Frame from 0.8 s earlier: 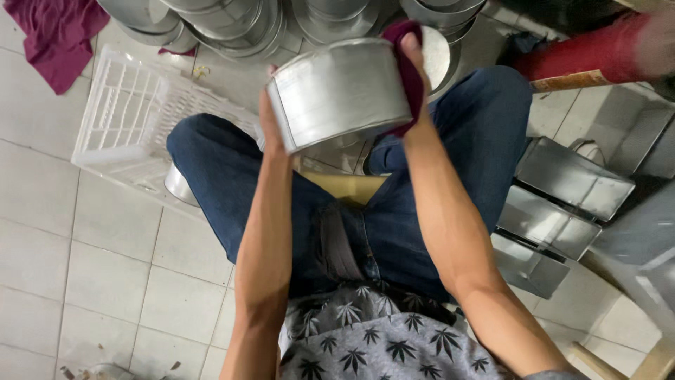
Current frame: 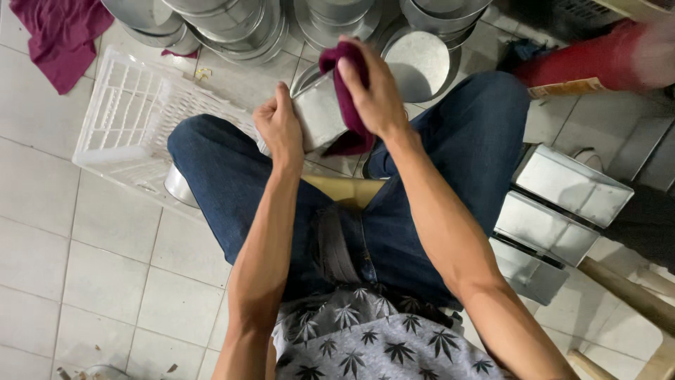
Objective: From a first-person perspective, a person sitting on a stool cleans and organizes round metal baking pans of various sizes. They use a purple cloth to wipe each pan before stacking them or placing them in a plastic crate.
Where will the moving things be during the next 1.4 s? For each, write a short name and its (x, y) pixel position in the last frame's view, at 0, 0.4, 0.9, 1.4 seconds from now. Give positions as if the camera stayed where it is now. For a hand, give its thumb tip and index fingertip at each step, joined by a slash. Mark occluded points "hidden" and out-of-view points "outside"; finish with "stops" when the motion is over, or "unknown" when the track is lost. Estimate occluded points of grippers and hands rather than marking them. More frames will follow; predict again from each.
round metal baking pan: (325, 109) (310, 110) (318, 66) (335, 71)
purple wiping cloth: (348, 97) (334, 83) (380, 87) (327, 78)
left hand: (280, 89)/(277, 127) (271, 89)/(271, 116) (245, 74)/(277, 58) (269, 83)/(304, 77)
right hand: (340, 71)/(336, 47) (324, 78)/(320, 51) (377, 44)/(380, 38) (299, 125)/(295, 76)

